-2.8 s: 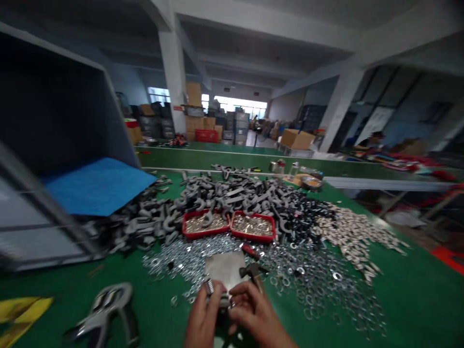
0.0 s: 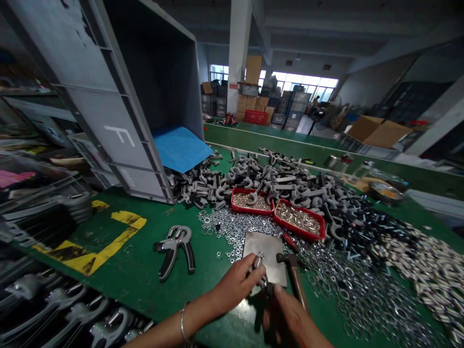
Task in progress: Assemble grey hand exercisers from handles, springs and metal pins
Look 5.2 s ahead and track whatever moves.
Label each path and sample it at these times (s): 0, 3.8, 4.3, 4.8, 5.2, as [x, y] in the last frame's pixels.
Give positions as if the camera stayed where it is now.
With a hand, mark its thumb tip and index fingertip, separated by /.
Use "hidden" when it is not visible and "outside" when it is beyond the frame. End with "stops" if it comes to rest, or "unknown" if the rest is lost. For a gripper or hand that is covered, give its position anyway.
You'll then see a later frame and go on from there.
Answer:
grey exerciser handle with spring: [261, 280] [261, 253] [261, 250] [262, 251] [255, 250]
grey hooked exerciser handle: [252, 199] [252, 199] [252, 199] [252, 199] [261, 193]
wooden-handled claw hammer: [295, 278] hidden [301, 254] [298, 253] [301, 258]
black adjusting screw knob: [269, 289] [266, 260] [266, 260] [266, 261] [262, 262]
left hand: [264, 267]/[263, 274] [263, 239]/[263, 241] [271, 260]/[267, 231] [264, 250]/[265, 222] [257, 202]/[257, 204]

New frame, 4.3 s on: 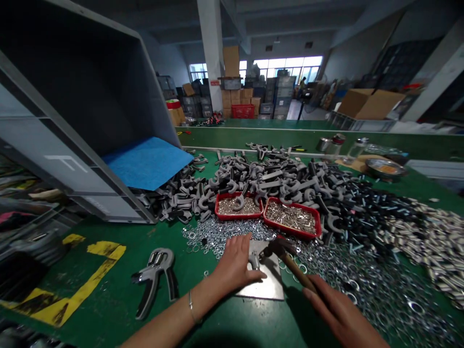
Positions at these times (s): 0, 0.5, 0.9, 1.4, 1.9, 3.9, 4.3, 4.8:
grey exerciser handle with spring: [254, 259] [254, 261] [247, 260] [272, 267] [273, 325] [246, 265] [246, 265] [257, 271]
grey hooked exerciser handle: [239, 202] [239, 202] [248, 194] [249, 254] [255, 312] [254, 279] [254, 279] [251, 281]
wooden-handled claw hammer: [291, 264] [291, 260] [295, 266] [301, 273] stops
black adjusting screw knob: [256, 274] [255, 276] [254, 274] hidden hidden [269, 292] stops
left hand: [262, 272]/[256, 239] [254, 262]/[252, 229] [243, 206]/[243, 209] [255, 234]/[254, 234] [263, 279]/[263, 290] unknown
right hand: [306, 293]/[299, 282] [297, 275]/[291, 271] [266, 254]/[262, 254] [281, 258]/[277, 256] [275, 291]/[277, 299] [291, 213]/[289, 213] [292, 215]/[294, 213] [281, 250]/[280, 255]

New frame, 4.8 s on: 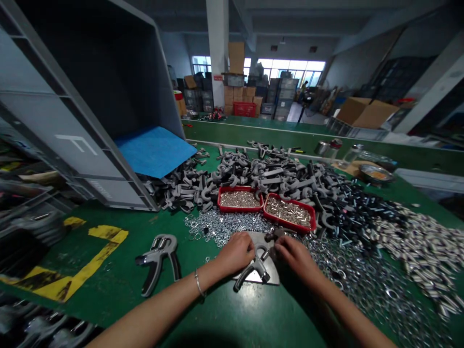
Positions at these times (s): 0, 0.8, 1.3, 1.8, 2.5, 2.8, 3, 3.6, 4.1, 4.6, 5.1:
grey exerciser handle with spring: [255, 259] hidden hidden [253, 269] [250, 263] [250, 266] [250, 265] [249, 263] [251, 262] [250, 262] [249, 266]
grey hooked exerciser handle: [249, 269] [263, 264] [262, 264] [265, 273] [266, 264] [266, 266] [266, 269] [265, 271] [266, 267] [266, 267] [264, 275]
wooden-handled claw hammer: [280, 238] [280, 238] [296, 253] [278, 266] [314, 279] stops
red-handled screwdriver: hidden hidden hidden [281, 239] [280, 234] [291, 230] [275, 231] [268, 235] [272, 225] [272, 232] [262, 226]
left hand: [252, 248]/[253, 250] [259, 268]/[259, 258] [254, 269]/[261, 258] [251, 270]/[251, 240] [254, 272]/[250, 249] [254, 271]/[253, 248] [256, 272]/[253, 249] [257, 272]/[252, 249] [256, 270]/[253, 249] stops
right hand: [279, 240]/[278, 245] [272, 249]/[269, 250] [295, 262]/[294, 262] [281, 274]/[284, 282] [286, 242]/[287, 243] [284, 233]/[286, 235] [270, 234]/[272, 237] [261, 239]/[264, 241] [269, 226]/[268, 231] [266, 234]/[267, 237] [257, 233]/[256, 236]

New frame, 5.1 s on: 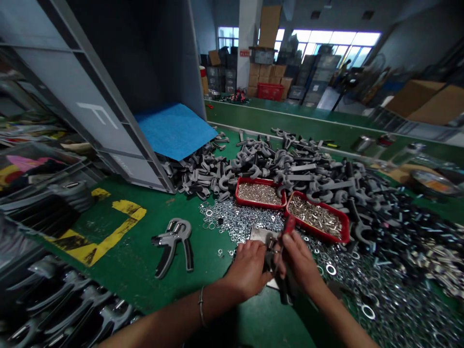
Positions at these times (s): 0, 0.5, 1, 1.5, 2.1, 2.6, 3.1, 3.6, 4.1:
grey hooked exerciser handle: [281, 280] [283, 268] [283, 279] [283, 273] [284, 267] [284, 267] [284, 271] [286, 272] [284, 279]
red-handled screwdriver: [288, 230] [305, 238] stops
left hand: [274, 271]/[270, 249] [272, 260]/[274, 252] [270, 268]/[269, 251] [272, 269]/[268, 250] [250, 189]/[251, 192] [255, 207]/[258, 208] [275, 253]/[272, 253] [274, 259]/[276, 256] [259, 215]/[262, 216]
right hand: [282, 238]/[278, 240] [311, 250]/[311, 250] [275, 259]/[272, 259] [283, 246]/[283, 249] [265, 195]/[268, 195] [269, 191]/[270, 193] [303, 260]/[302, 265] [296, 270]/[296, 278] [278, 256]/[274, 258]

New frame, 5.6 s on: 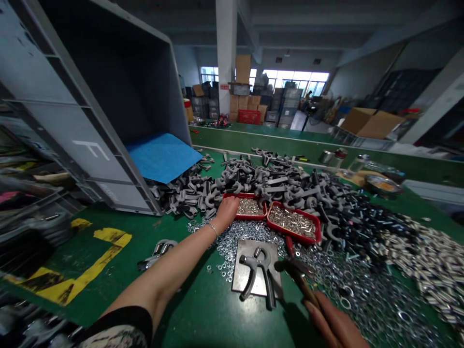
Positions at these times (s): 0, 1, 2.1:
wooden-handled claw hammer: [306, 289] [303, 273] [292, 246]
left hand: [236, 203]/[239, 204] [261, 241]/[260, 247] [249, 266]/[253, 258]
right hand: [308, 305]/[299, 294] [299, 280]/[294, 293] [287, 253]/[284, 259]

